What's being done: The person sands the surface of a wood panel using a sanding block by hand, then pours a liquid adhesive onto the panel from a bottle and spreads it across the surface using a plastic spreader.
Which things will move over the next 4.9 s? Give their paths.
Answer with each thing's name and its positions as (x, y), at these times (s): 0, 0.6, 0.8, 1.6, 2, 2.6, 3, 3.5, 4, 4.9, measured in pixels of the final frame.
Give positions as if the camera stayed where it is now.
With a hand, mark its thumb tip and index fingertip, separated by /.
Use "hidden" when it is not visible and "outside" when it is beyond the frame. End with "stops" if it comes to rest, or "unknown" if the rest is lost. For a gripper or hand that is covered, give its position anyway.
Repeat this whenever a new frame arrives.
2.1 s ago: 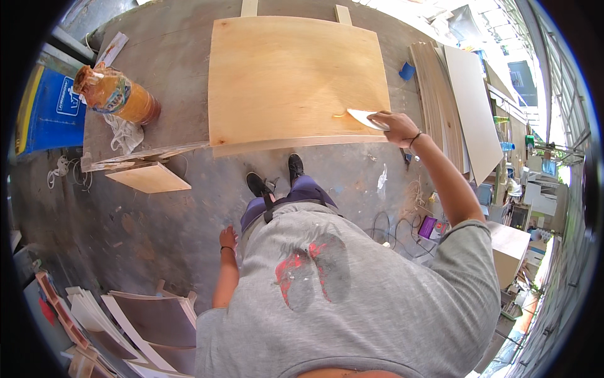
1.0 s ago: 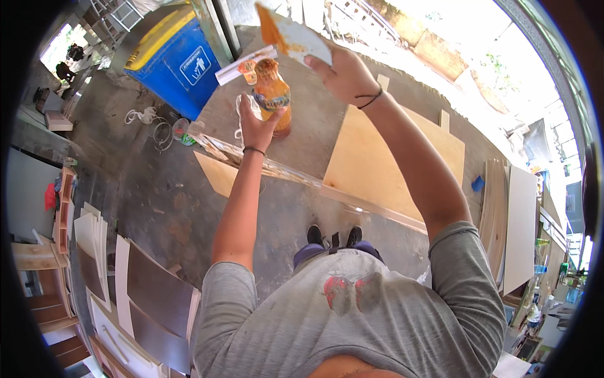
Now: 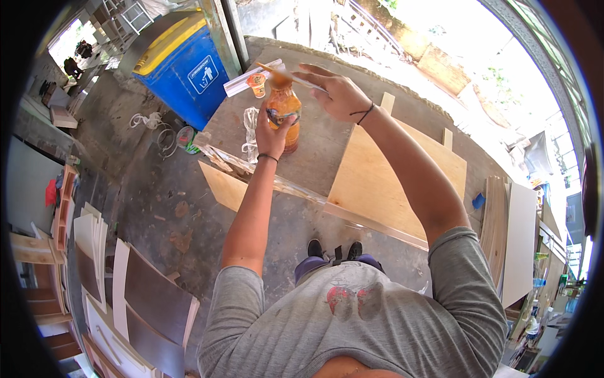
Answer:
white plastic glue spreader: (289, 77) (301, 84) (305, 69) (331, 111) (467, 142) (466, 223) (453, 216) (472, 216) (371, 99) (279, 89)
left hand: (294, 117)/(268, 100) (295, 117)/(268, 100) (295, 117)/(268, 101) (295, 118)/(269, 101) (290, 117)/(266, 106) (338, 149)/(330, 164) (339, 150)/(322, 166) (329, 139)/(315, 149) (300, 189)/(299, 194) (301, 209)/(308, 215)
right hand: (317, 91)/(293, 72) (335, 98)/(312, 81) (334, 82)/(309, 61) (366, 118)/(343, 107) (475, 152)/(473, 140) (471, 233)/(468, 225) (463, 225)/(458, 217) (478, 227)/(471, 218) (393, 99)/(382, 94) (297, 83)/(292, 73)

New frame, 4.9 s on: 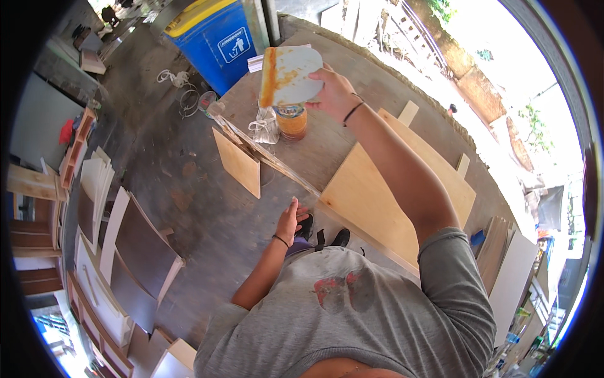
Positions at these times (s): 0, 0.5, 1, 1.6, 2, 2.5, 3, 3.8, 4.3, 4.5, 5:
white plastic glue spreader: (291, 77) (296, 76) (293, 71) (303, 77) (294, 75) stops
glue-coated yellowish plywood panel: (396, 189) (396, 189) (396, 189) (396, 189) (396, 189) (396, 189) (395, 193) (408, 190) (446, 195) (422, 214) (236, 219)
left hand: (294, 198)/(301, 205) (293, 202)/(301, 208) (297, 200)/(306, 206) (296, 200)/(306, 207) (295, 201)/(305, 208) (314, 207)/(327, 221) (334, 202)/(343, 213) (351, 206)/(359, 208) (353, 205)/(367, 203) (302, 211)/(329, 201) (129, 198)/(173, 166)
right hand: (311, 73)/(310, 61) (314, 71)/(308, 57) (317, 69)/(326, 51) (337, 61)/(320, 54) (332, 56)/(321, 46) (410, 82)/(411, 89) (409, 122)/(411, 129) (438, 112)/(437, 110) (535, 151)/(532, 136) (572, 202)/(571, 172) (364, 335)/(427, 256)

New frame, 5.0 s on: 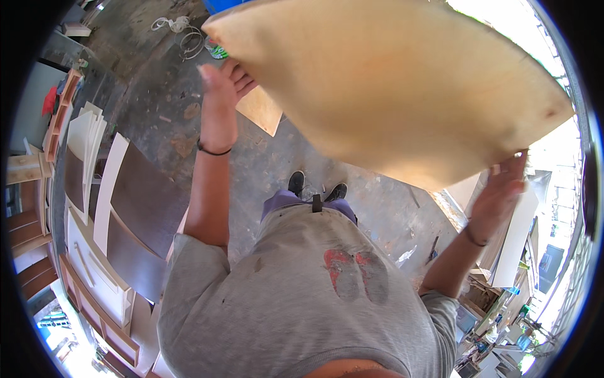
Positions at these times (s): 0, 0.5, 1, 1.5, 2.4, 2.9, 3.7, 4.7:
glue-coated yellowish plywood panel: (387, 90) (325, 137) stops
left hand: (194, 68)/(246, 51) (253, 102)/(263, 108) (288, 103)/(291, 112) (295, 95)/(293, 104) (287, 164)/(295, 171) (296, 150)/(297, 153) (305, 160)/(294, 163) (478, 228)/(477, 218)
right hand: (520, 187)/(519, 143) (394, 179)/(377, 169) (371, 168)/(361, 167) (364, 160)/(355, 159) (397, 200)/(384, 179) (439, 254)/(431, 245) (459, 228)/(447, 226) (486, 255)/(494, 246)

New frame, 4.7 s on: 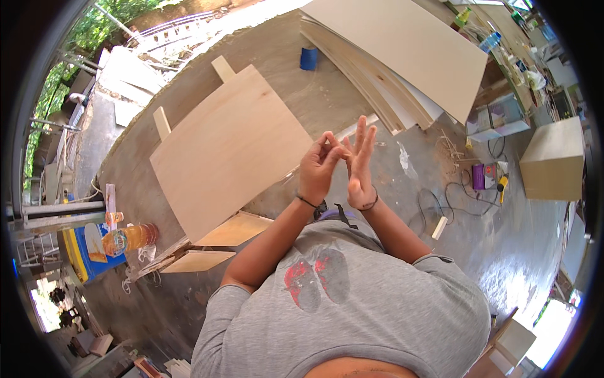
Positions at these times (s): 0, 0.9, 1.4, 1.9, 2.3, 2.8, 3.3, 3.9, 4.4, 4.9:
left hand: (334, 147)/(328, 133) (268, 247)/(266, 244) (265, 254)/(265, 253) (301, 184)/(294, 171) (368, 135)/(370, 131) (342, 137)/(350, 149) (327, 164)/(327, 172) (260, 214)/(263, 220) (166, 243)/(188, 231) (162, 253)/(184, 237)
right hand: (355, 186)/(375, 125) (315, 140)/(328, 103) (329, 153)/(337, 147) (411, 126)/(366, 109) (380, 188)/(384, 137) (400, 175)/(378, 144) (360, 194)/(357, 161) (382, 205)/(389, 192) (346, 194)/(350, 176) (327, 199)/(331, 183)

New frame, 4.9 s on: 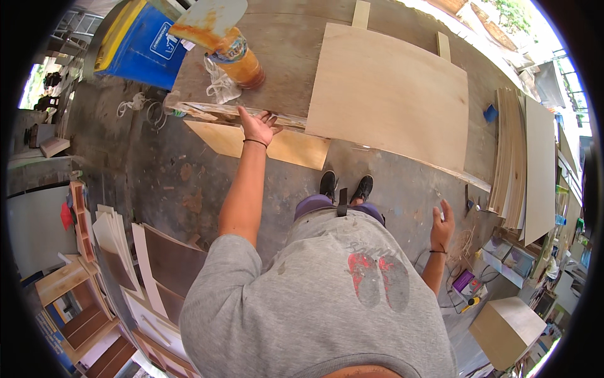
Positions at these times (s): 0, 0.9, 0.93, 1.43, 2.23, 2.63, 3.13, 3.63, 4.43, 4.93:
bare pale plywood panel: (392, 92) (394, 98) (394, 98) (403, 77) (400, 70) stops
blue sanding block: (491, 113) (491, 113) (491, 113) (491, 113) (415, 68) (330, 51) (332, 12) (333, 49) (381, 16) (437, 15)
left hand: (238, 105)/(267, 112) (302, 122)/(296, 120) (304, 121)/(298, 121) (311, 92)/(309, 98) (321, 105)/(306, 104) (332, 105)/(319, 100) (334, 108)/(321, 103) (331, 110)/(317, 106) (325, 110)/(312, 105) (320, 111)/(308, 106)
right hand: (435, 208)/(443, 199) (459, 173)/(468, 171) (459, 167)/(467, 166) (461, 120)/(467, 121) (425, 91)/(413, 76) (345, 65)/(330, 58) (339, 44)/(328, 43) (344, 61)/(329, 54) (384, 38)/(378, 28) (434, 31)/(431, 22)

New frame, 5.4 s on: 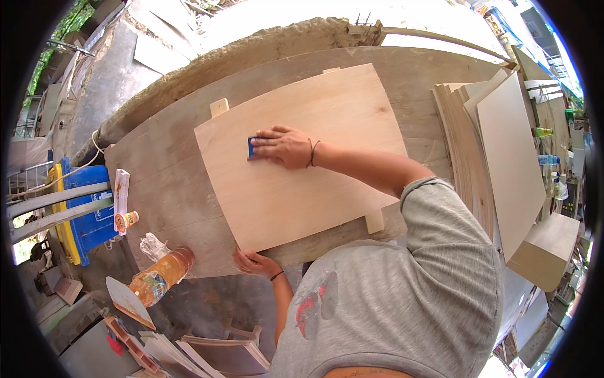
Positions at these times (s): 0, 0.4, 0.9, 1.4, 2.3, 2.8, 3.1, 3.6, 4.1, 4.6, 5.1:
blue sanding block: (260, 147) (374, 58) (392, 69) (353, 95) (315, 93) (257, 239) (265, 226) (298, 189) (437, 156) (258, 224) (326, 178)
left hand: (247, 252)/(237, 248) (246, 251)/(237, 248) (243, 250)/(234, 249) (241, 249)/(234, 246) (244, 246)/(239, 234) (236, 266)/(236, 250) (234, 231)/(224, 224) (232, 224)/(230, 219) (231, 225)/(226, 220) (225, 244)/(221, 230) (241, 251)/(235, 243)
right hand: (272, 158)/(257, 150) (366, 71)/(357, 61) (370, 93)/(368, 85) (338, 125)/(339, 107) (308, 99)/(302, 85) (280, 235)/(261, 241) (269, 236)/(253, 224) (303, 200)/(288, 182) (409, 150)/(421, 137) (261, 238)/(247, 222) (321, 193)/(316, 177)

